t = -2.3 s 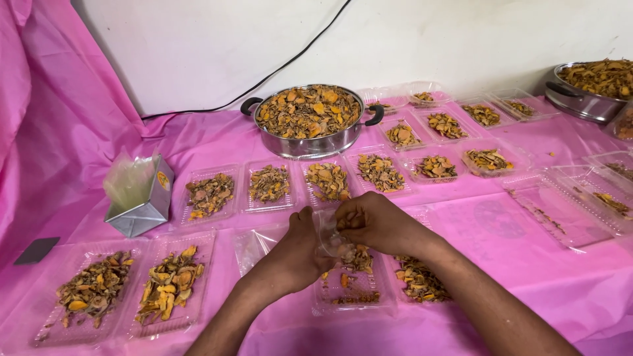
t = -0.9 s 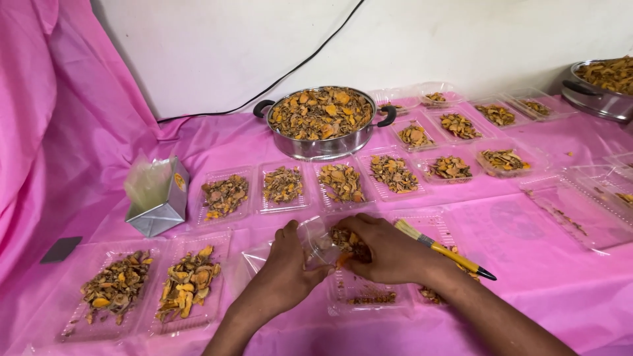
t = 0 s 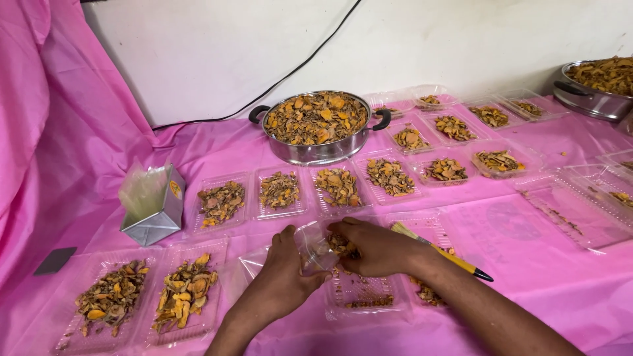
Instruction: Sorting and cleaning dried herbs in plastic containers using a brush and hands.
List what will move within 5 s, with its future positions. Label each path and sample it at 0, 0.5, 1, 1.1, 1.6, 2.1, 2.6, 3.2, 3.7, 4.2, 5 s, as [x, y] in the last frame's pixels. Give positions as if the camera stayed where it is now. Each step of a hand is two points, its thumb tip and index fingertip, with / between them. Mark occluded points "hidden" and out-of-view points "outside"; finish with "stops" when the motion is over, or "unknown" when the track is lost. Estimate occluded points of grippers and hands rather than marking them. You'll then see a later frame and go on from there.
small clear plastic bag: [312, 248] [309, 248] [310, 247] [310, 247] [310, 245] [310, 242] [332, 236] [336, 233] [334, 235] [333, 233] [319, 226]
handful of dried turmeric slices: [341, 245] [342, 245] [340, 246] [340, 246] [336, 245] [343, 239] [357, 222] [359, 226] [358, 226] [350, 218] [367, 258]
left hand: [328, 275]/[294, 226] [330, 273]/[298, 227] [330, 273]/[301, 228] [329, 272]/[300, 226] [329, 271]/[301, 226] [327, 268]/[299, 222] [350, 264]/[328, 232] [351, 257]/[341, 227] [353, 262]/[325, 232] [356, 256]/[333, 220] [345, 245]/[304, 210]
right hand: [343, 264]/[326, 233] [342, 265]/[327, 232] [344, 260]/[339, 254] [343, 256]/[342, 255] [337, 257]/[326, 251] [345, 246]/[336, 241] [352, 214]/[348, 206] [355, 221]/[350, 216] [350, 228]/[339, 221] [341, 222]/[339, 216] [324, 209]/[306, 203]

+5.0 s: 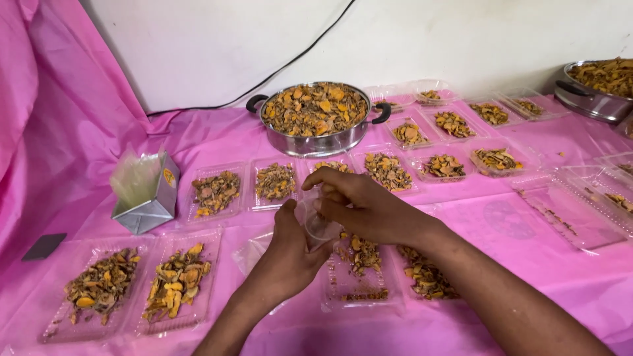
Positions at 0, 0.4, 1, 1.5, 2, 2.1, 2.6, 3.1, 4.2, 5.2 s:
small clear plastic bag: [315, 220] [308, 239] stops
handful of dried turmeric slices: [362, 253] [361, 255] [342, 240] [335, 244] [338, 232] [337, 235] [336, 247] [335, 241] [349, 241] [349, 241]
left hand: [340, 240]/[300, 203] [325, 262]/[302, 232] [326, 266]/[302, 230] [327, 270]/[295, 226] [328, 267]/[295, 221] [326, 266]/[298, 224] [328, 273]/[300, 229] [326, 269]/[299, 227] [329, 272]/[301, 231] [328, 270]/[301, 225]
right hand: [320, 202]/[301, 196] [366, 277]/[340, 241] [338, 258]/[331, 239] [330, 281]/[323, 237] [338, 230]/[326, 228] [334, 233]/[326, 235] [333, 266]/[329, 253] [346, 247]/[345, 252] [376, 269]/[356, 234] [371, 246]/[353, 240]

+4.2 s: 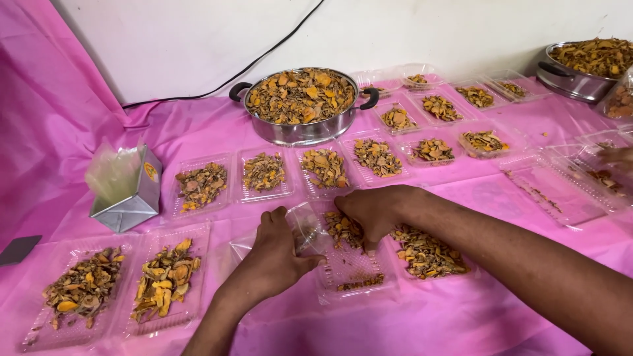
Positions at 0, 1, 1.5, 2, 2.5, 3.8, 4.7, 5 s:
small clear plastic bag: [303, 229] [302, 228] [303, 227] [306, 229] [304, 230] [325, 217] [286, 210] [290, 208]
handful of dried turmeric slices: [342, 228] [342, 228] [340, 228] [339, 232] [340, 226] [341, 208] [291, 205] [296, 204]
left hand: [323, 260]/[293, 220] [322, 258]/[293, 214] [321, 256]/[297, 219] [322, 258]/[297, 221] [324, 257]/[297, 221] [340, 238]/[312, 194] [320, 228]/[279, 185] [323, 231]/[276, 177]
right hand: [370, 255]/[348, 220] [365, 232]/[346, 227] [337, 254]/[342, 239] [340, 282]/[328, 221] [345, 244]/[331, 212] [346, 207]/[323, 211] [340, 211]/[305, 200] [326, 223]/[302, 218]

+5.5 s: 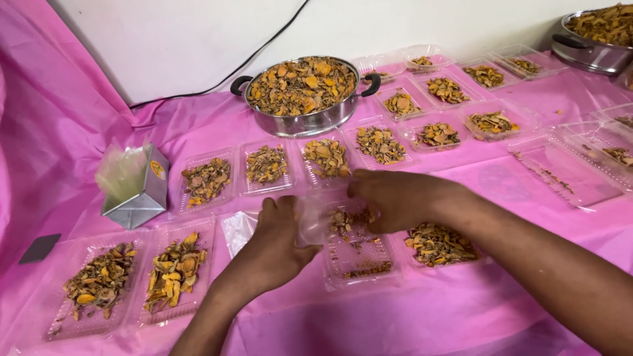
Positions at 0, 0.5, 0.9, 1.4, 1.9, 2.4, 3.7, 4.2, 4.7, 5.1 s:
left hand: [321, 247]/[306, 213] [320, 257]/[305, 225] [320, 256]/[304, 228] [319, 254]/[301, 231] [331, 244]/[306, 209] [321, 241]/[297, 209] [323, 251]/[307, 217] [323, 249]/[306, 217] [323, 250]/[305, 217] [318, 250]/[300, 222]
right hand: [369, 229]/[362, 214] [380, 234]/[385, 236] [381, 228]/[379, 234] [379, 225]/[369, 231] [341, 209]/[347, 210] [374, 211]/[373, 209] [352, 228]/[359, 227] [345, 244]/[336, 231] [342, 236]/[333, 235] [332, 244]/[323, 235]

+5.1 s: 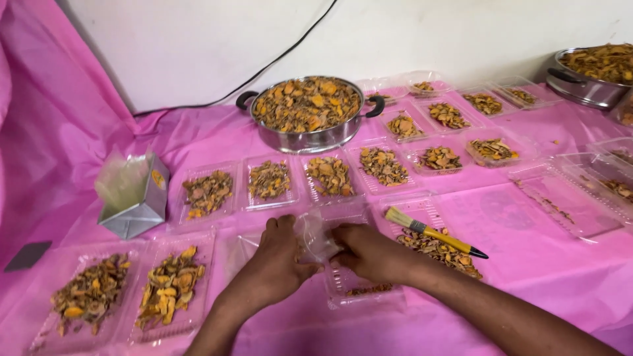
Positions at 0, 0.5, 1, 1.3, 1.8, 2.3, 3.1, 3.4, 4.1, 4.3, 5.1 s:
left hand: [319, 267]/[303, 237] [318, 265]/[301, 233] [326, 257]/[308, 233] [341, 249]/[316, 216] [325, 273]/[306, 239] [324, 271]/[305, 239] [324, 271]/[302, 244] [323, 269]/[303, 241] [323, 269]/[303, 240] [327, 267]/[304, 248] [324, 268]/[299, 237]
right hand: [334, 262]/[325, 252] [334, 253]/[325, 254] [341, 214]/[334, 211] [328, 215]/[318, 224] [361, 270]/[359, 249] [354, 261]/[357, 262] [355, 251]/[346, 245] [344, 260]/[352, 249] [350, 255]/[343, 261] [343, 230]/[337, 224] [342, 252]/[346, 256]

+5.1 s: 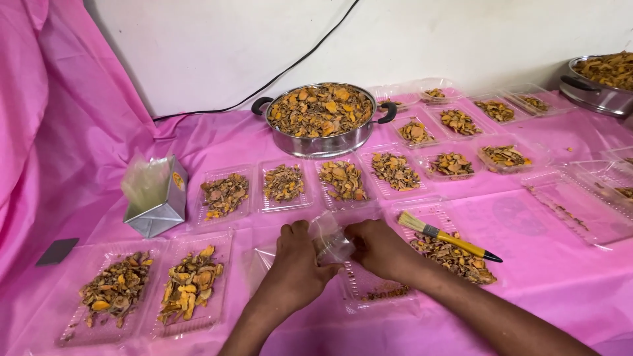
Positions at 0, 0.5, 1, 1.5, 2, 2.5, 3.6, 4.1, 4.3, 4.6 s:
small clear plastic bag: [324, 239] [321, 240] [329, 246] [329, 245] [327, 246] [328, 248] [325, 253] [319, 258] [320, 258] [312, 251]
left hand: [339, 269]/[314, 238] [344, 269]/[316, 238] [340, 279]/[319, 244] [342, 279]/[320, 251] [340, 279]/[320, 245] [341, 280]/[319, 244] [337, 284]/[318, 255] [336, 293]/[316, 257] [337, 290]/[316, 254] [333, 277]/[304, 240]
right hand: [355, 254]/[360, 257] [353, 228]/[341, 223] [384, 271]/[376, 263] [388, 265]/[373, 263] [392, 262]/[362, 264] [385, 284]/[379, 279] [379, 263]/[379, 275] [374, 271]/[360, 267] [371, 271]/[365, 276] [348, 230]/[347, 232]

